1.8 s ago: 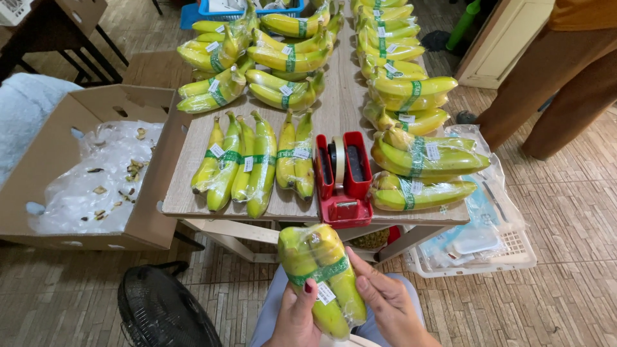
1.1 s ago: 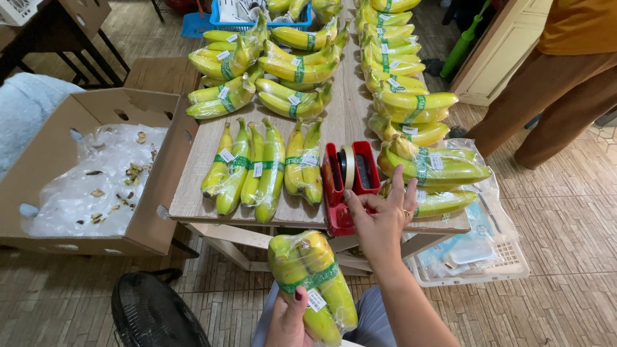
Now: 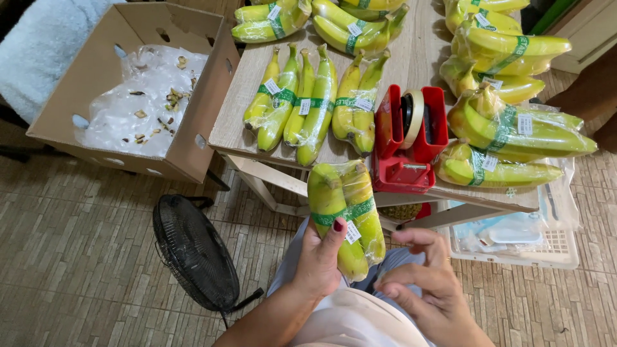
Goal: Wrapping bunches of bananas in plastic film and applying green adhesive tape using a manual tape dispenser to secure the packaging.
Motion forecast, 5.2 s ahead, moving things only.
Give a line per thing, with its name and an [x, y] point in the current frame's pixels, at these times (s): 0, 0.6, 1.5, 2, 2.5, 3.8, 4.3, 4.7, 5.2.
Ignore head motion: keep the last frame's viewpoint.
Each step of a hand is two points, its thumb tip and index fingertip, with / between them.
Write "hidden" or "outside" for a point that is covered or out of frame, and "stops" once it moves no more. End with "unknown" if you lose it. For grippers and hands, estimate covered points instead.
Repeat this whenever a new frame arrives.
plastic-wrapped banana bunch with green tape: [345, 217] [341, 218] [358, 231] [374, 247] [421, 252] [521, 77] stops
plastic-wrapped banana bunch with green tape: [273, 20] [273, 20] [273, 20] [273, 20] [273, 20] [273, 20] [283, 17] [282, 19] [202, 65]
left hand: [339, 226]/[339, 198] [336, 228]/[335, 198] [321, 228]/[372, 214] [332, 239]/[374, 220] [388, 268]/[389, 228] [281, 179]/[286, 156] [275, 30]/outside [288, 45]/[262, 3] [216, 70]/[208, 42]
right hand: [387, 288]/[377, 287] [381, 268]/[378, 271] [405, 304]/[401, 294] [401, 284]/[407, 280] [400, 294]/[441, 232] [534, 99]/[577, 68] unknown

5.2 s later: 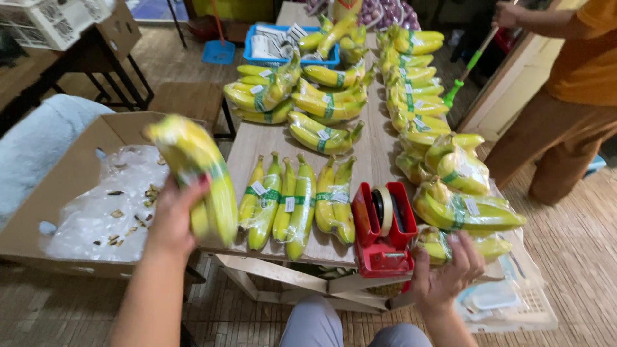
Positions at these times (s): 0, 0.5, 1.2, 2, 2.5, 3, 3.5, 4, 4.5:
plastic-wrapped banana bunch with green tape: [198, 180] [318, 337] outside outside outside outside outside outside outside
left hand: [211, 182]/[201, 156] [316, 330]/[313, 297] outside/[342, 304] outside/[373, 327] outside/[371, 320] [344, 343]/[339, 296] outside/[341, 304] outside/[352, 331] outside
right hand: [424, 253]/[442, 237] [388, 233]/[386, 242] [400, 334]/[396, 334] outside/[409, 315] [418, 267]/[415, 221] [385, 232]/[384, 240] [411, 282]/[406, 285] outside outside

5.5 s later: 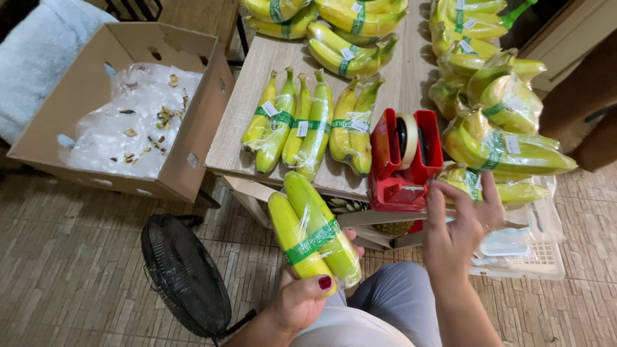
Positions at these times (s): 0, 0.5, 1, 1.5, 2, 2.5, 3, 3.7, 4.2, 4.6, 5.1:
plastic-wrapped banana bunch with green tape: [314, 238] [313, 231] [322, 222] [332, 230] [326, 237] [322, 234] [320, 218] [335, 238] [328, 243] [322, 237] [319, 228]
left hand: [327, 281]/[333, 225] [328, 280]/[339, 224] [343, 268]/[349, 210] [330, 286]/[374, 242] [322, 296]/[367, 245] [328, 282]/[352, 221] [334, 270]/[350, 216] [327, 293]/[371, 247] [325, 304]/[372, 254] [323, 296]/[357, 238] [322, 289]/[356, 233]
right hand: [433, 193]/[431, 189] [415, 198]/[407, 203] [361, 278]/[365, 275] [369, 298]/[391, 279] [420, 225]/[421, 222] [416, 170]/[408, 182] [390, 272]/[390, 276] [368, 290]/[379, 271] [423, 213]/[428, 199] [420, 170]/[413, 174] [408, 257]/[403, 265]

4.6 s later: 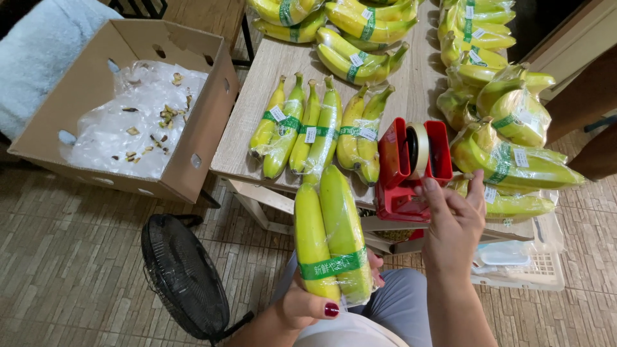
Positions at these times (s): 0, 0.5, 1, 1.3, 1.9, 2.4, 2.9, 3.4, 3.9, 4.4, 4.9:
plastic-wrapped banana bunch with green tape: [332, 249] [327, 239] [341, 263] [368, 284] [362, 259] [335, 274] [340, 279] [349, 278] [357, 301] [328, 274] [337, 281]
left hand: [333, 310]/[366, 250] [331, 303]/[365, 245] [334, 323]/[373, 253] [340, 330]/[370, 236] [354, 327]/[373, 237] [312, 283]/[353, 241] [308, 282]/[346, 235] [334, 304]/[347, 228] [320, 321]/[367, 245] [290, 242]/[352, 263] [330, 269]/[352, 253]
right hand: [430, 183]/[422, 186] [418, 272]/[411, 279] [372, 315]/[395, 316] [401, 259]/[400, 264] [374, 323]/[369, 277] [444, 195]/[435, 192] [429, 201]/[421, 209] [368, 302]/[374, 301] [371, 313]/[356, 265] [443, 197]/[442, 197] [426, 198]/[423, 210]

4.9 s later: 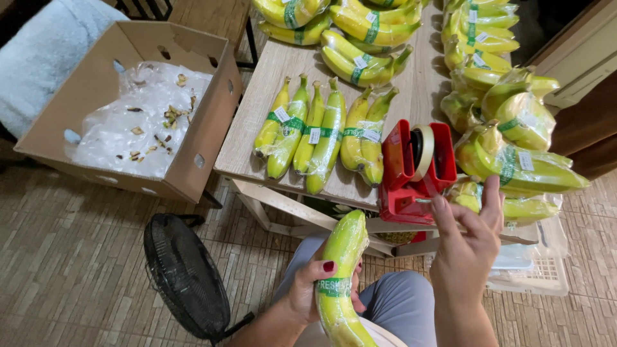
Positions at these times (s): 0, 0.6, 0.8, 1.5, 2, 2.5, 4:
plastic-wrapped banana bunch with green tape: [340, 280] [369, 278] [368, 293] [355, 299] [356, 264] [334, 250] [329, 263]
left hand: [333, 268]/[356, 252] [364, 303]/[364, 227] [358, 323]/[368, 241] [346, 292]/[375, 261] [300, 237]/[366, 244] [315, 276]/[316, 200] [323, 304]/[317, 213]
right hand: [431, 198]/[428, 211] [392, 277]/[392, 281] [386, 288]/[383, 289] [411, 255]/[400, 208] [405, 239]/[388, 228] [431, 226]/[440, 215] [370, 273]/[373, 295]

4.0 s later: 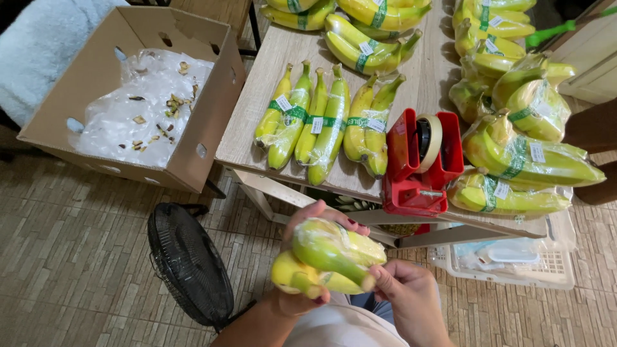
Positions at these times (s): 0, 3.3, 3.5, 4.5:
plastic-wrapped banana bunch with green tape: [328, 258] [242, 117] stops
plastic-wrapped banana bunch with green tape: [369, 50] [467, 268] [410, 283] [350, 260]
left hand: [322, 299]/[318, 206] [461, 223]/[463, 224] [416, 326]/[405, 235] [329, 242]/[343, 231]
right hand: [372, 267]/[375, 289] [399, 280]/[463, 201] [371, 290]/[407, 234] [399, 309]/[435, 269]

